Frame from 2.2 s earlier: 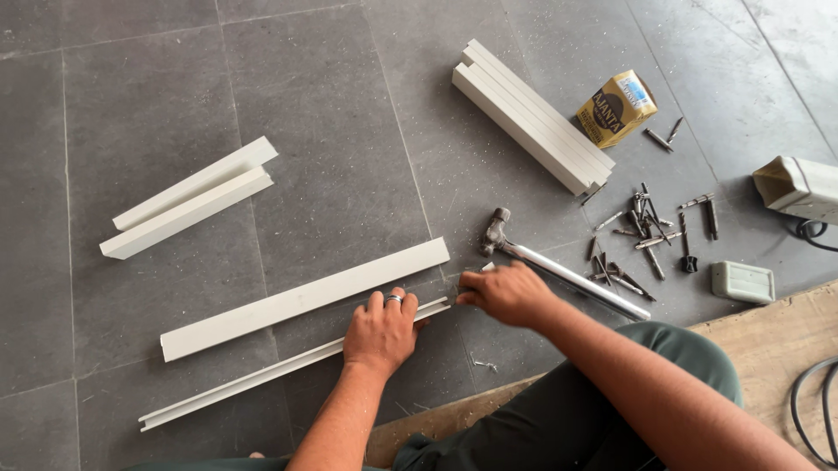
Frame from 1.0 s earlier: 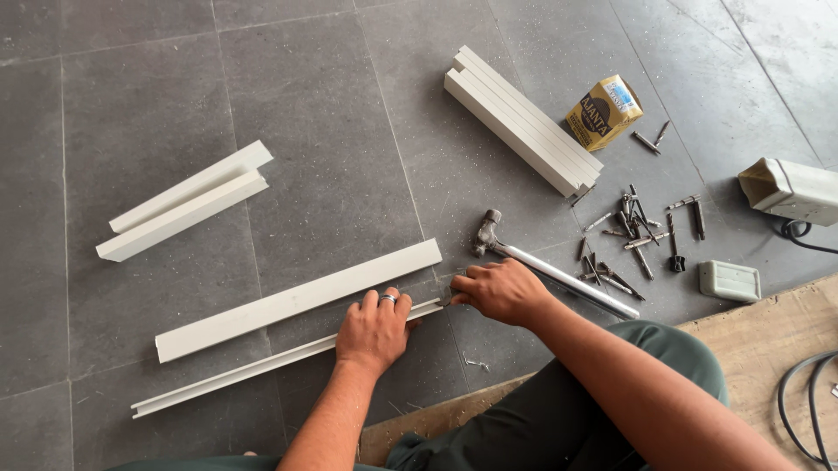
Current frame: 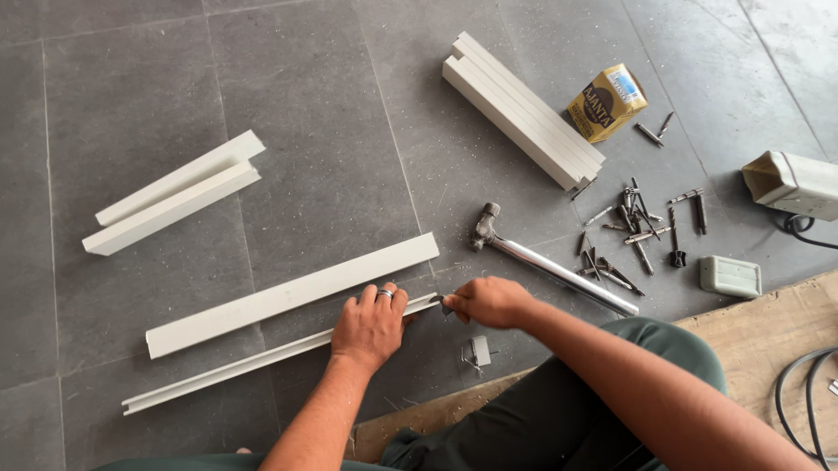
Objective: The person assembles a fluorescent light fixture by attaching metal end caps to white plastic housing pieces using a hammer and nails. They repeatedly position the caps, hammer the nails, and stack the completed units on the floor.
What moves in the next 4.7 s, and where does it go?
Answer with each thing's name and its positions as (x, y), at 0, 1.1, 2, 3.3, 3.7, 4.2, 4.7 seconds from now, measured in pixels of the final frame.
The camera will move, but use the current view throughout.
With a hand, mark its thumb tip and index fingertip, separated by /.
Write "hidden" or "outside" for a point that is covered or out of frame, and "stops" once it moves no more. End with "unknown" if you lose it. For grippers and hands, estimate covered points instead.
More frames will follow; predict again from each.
long white channel profile: (281, 353) (285, 366) (288, 367) (279, 353) (299, 325) (307, 336) (310, 337)
small steel open-ended wrench: (444, 304) (454, 305) (443, 279) (456, 246) (479, 266) (464, 275) (458, 284)
left hand: (406, 313)/(396, 297) (392, 319)/(395, 307) (410, 309)/(394, 296) (355, 366)/(341, 290) (421, 283)/(416, 236) (431, 293)/(422, 258) (433, 296)/(425, 261)
right hand: (436, 299)/(468, 324) (462, 315)/(470, 303) (464, 280)/(475, 276) (437, 241)/(445, 239) (461, 236)/(466, 235) (453, 269)/(470, 266) (455, 278)/(468, 275)

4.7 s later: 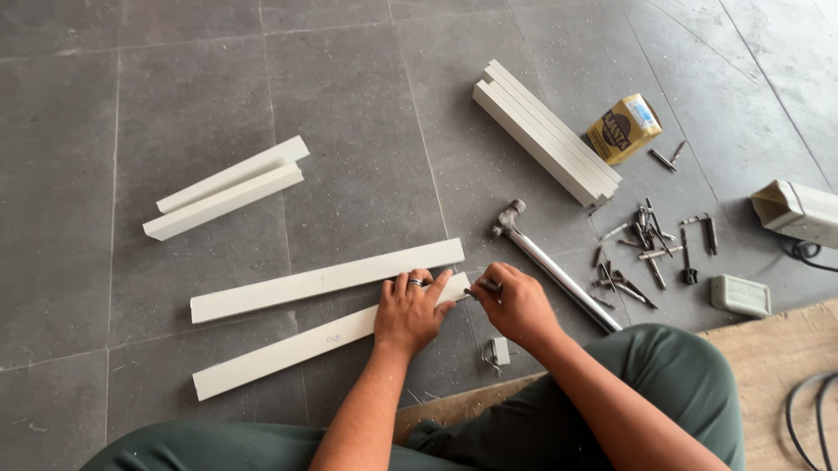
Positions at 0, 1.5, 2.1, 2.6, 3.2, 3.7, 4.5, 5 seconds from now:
long white channel profile: (333, 336) (313, 331) (332, 332) (325, 335) (325, 337) (328, 319) stops
small rectangular metal end cap: (500, 351) (484, 339) (466, 281) (451, 293) stops
small steel open-ended wrench: (484, 287) (666, 285) stops
left hand: (452, 304)/(445, 271) (421, 297)/(414, 275) (461, 299)/(455, 258) (441, 310)/(438, 275) (446, 314)/(437, 283) (448, 311)/(441, 280) stops
right hand: (476, 287)/(489, 284) (488, 349)/(472, 314) (459, 298)/(452, 265) (481, 273)/(468, 246) (463, 302)/(448, 284) (462, 302)/(446, 285) (464, 269)/(454, 259) (510, 254)/(513, 240)

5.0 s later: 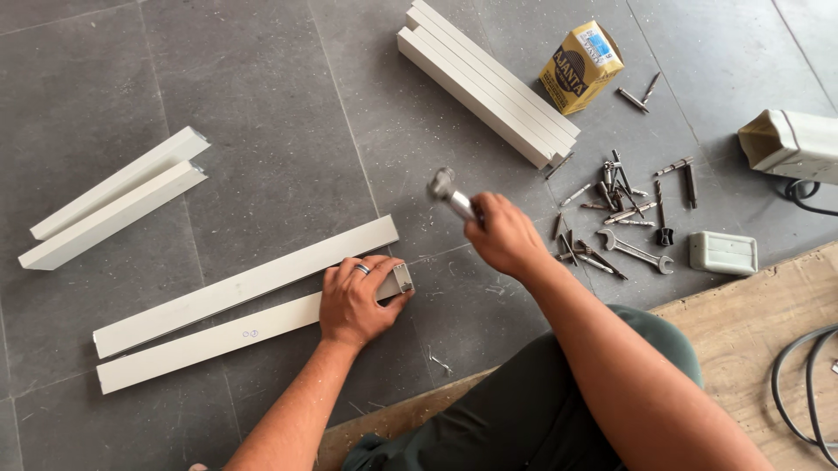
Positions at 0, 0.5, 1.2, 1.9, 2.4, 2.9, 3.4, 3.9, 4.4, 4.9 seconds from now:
small rectangular metal end cap: (398, 280) (405, 278) (380, 232) (377, 236) (380, 237) (391, 232) (382, 235) (373, 264) (329, 263) (348, 263)
ball-peen hammer with steel handle: (498, 235) (493, 269) (486, 218) (485, 204) (481, 226) (492, 237) (518, 232) (507, 232) stops
left hand: (410, 294)/(398, 263) (418, 292)/(405, 259) (399, 248)/(374, 220) (392, 251)/(379, 221) (395, 250)/(380, 221) (404, 245)/(389, 214) (394, 252)/(378, 221) (382, 277)/(368, 245) (341, 279)/(321, 248) (365, 277)/(345, 244)
right hand: (468, 225)/(472, 209) (466, 288)/(481, 273) (453, 209)/(466, 198) (445, 200)/(458, 200) (431, 218)/(450, 215) (444, 226)/(462, 215) (470, 217)/(492, 205) (388, 246)/(398, 229) (414, 271)/(397, 238) (403, 235)/(409, 229)

